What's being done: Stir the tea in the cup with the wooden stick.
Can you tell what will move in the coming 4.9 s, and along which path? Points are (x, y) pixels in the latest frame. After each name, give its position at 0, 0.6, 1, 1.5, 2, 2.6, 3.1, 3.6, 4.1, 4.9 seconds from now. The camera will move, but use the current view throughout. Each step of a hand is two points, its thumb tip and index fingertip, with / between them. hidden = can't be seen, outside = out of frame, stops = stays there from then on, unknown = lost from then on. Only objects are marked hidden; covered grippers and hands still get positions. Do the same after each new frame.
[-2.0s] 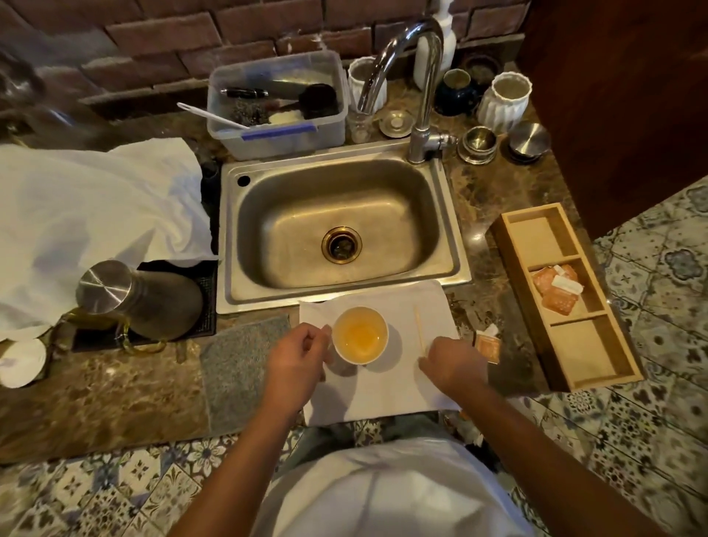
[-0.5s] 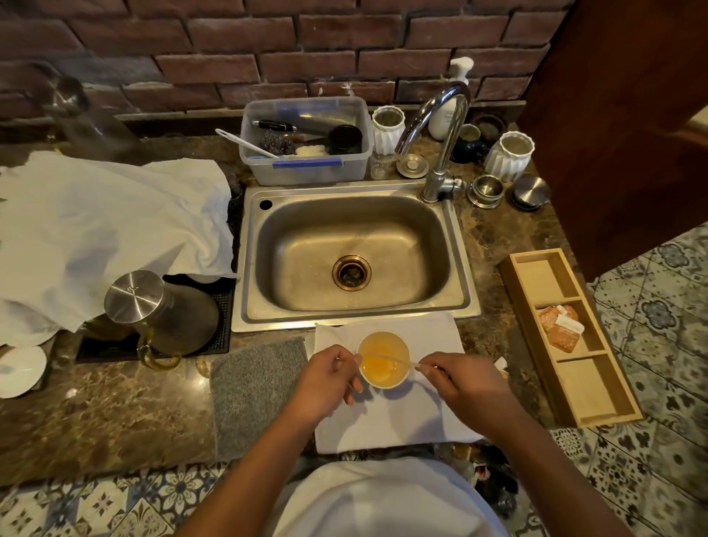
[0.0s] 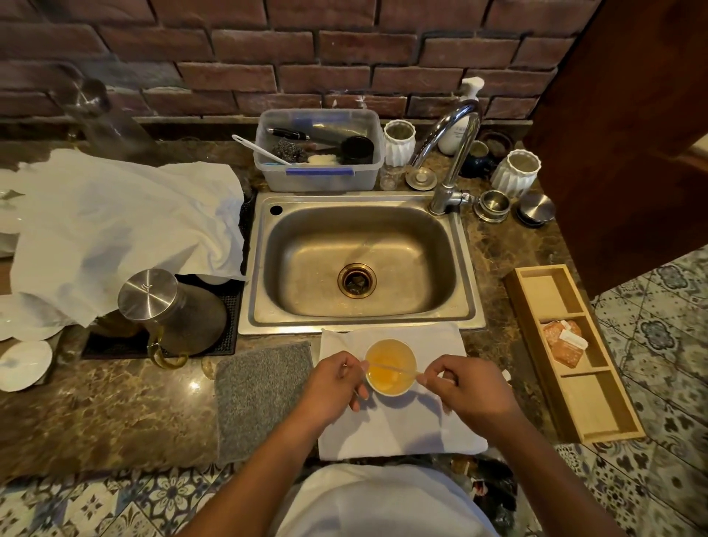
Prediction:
wooden stir stick: (400, 371) (409, 369) (413, 361) (396, 367) (395, 371) (401, 374) (400, 367) (389, 361) (393, 379) (397, 375)
right hand: (419, 373)/(424, 385) (425, 371)/(421, 378) (440, 362)/(427, 364) (404, 361)/(409, 359) (403, 362)/(402, 357) (404, 363)/(405, 362) (405, 355)/(408, 353) (395, 351)/(396, 349) (398, 367)/(401, 363) (394, 372)/(401, 353)

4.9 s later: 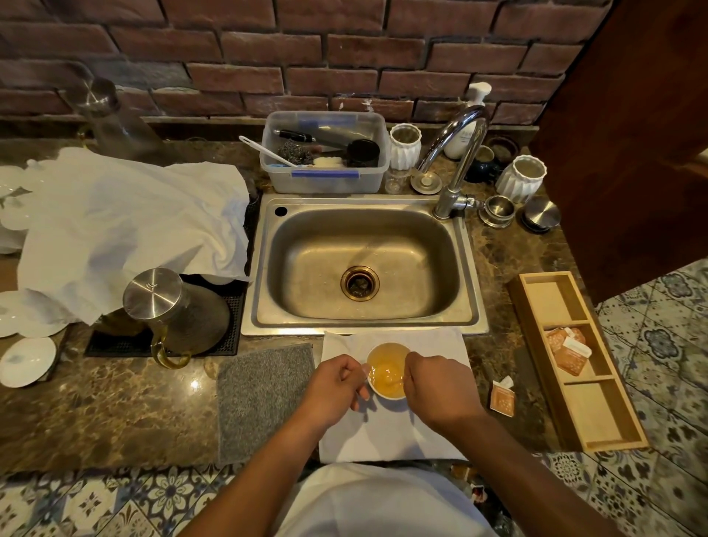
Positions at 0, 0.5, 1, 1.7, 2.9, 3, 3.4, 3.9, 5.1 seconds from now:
wooden stir stick: (399, 380) (399, 370) (383, 369) (383, 371) (392, 374) (391, 367) (397, 381) (402, 376) (391, 365)
right hand: (397, 377)/(403, 357) (403, 362)/(408, 344) (382, 374)/(388, 347) (385, 368)/(387, 353) (398, 363)/(400, 362) (400, 356)/(401, 354) (401, 365)/(404, 364) (403, 372)/(408, 359) (396, 353)/(402, 347)

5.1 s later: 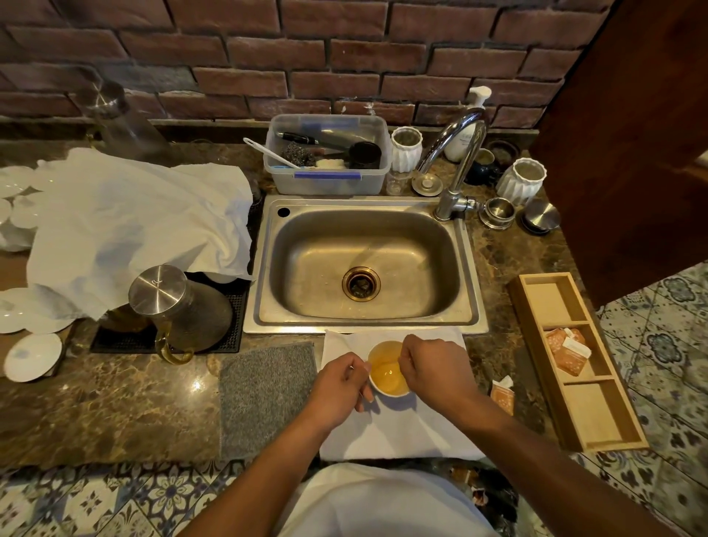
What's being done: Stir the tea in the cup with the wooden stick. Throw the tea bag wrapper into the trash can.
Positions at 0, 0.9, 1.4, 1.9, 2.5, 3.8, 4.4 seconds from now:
wooden stir stick: (391, 362) (401, 372) (398, 381) (386, 376) (417, 390) (453, 373) (451, 379)
left hand: (366, 362)/(368, 380) (366, 363)/(368, 380) (366, 361)/(367, 381) (367, 362)/(368, 382) (367, 364)/(367, 384) (365, 366)/(363, 385) (437, 318)/(434, 330)
right hand: (396, 350)/(402, 345) (407, 358)/(411, 350) (400, 370)/(404, 359) (392, 374)/(397, 363) (447, 402)/(463, 409) (462, 401)/(466, 419) (492, 396)/(494, 412)

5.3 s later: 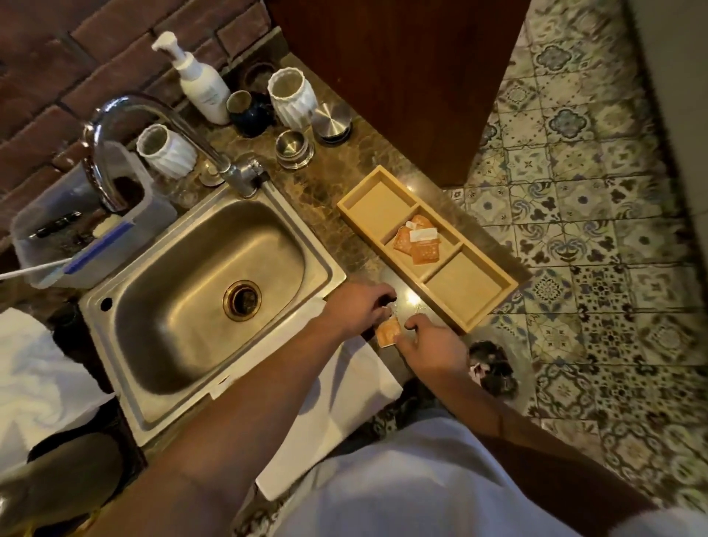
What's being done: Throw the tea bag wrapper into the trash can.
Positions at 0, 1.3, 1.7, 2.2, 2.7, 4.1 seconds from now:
orange tea bag wrapper: (387, 332) (400, 337) (406, 326) (434, 390) (483, 486) (544, 414)
torn white wrapper strip: hidden (389, 319) (380, 320) (378, 356) (417, 434) (492, 409)
left hand: (390, 310)/(393, 293) (382, 311)/(379, 314) (369, 321)/(372, 322) (364, 357)/(369, 356) (402, 432)/(405, 433) (486, 407)/(487, 408)
right hand: (396, 333)/(408, 323) (409, 337)/(416, 347) (416, 329)/(420, 334) (439, 396)/(436, 416) (488, 488)/(485, 527) (546, 419)/(558, 440)

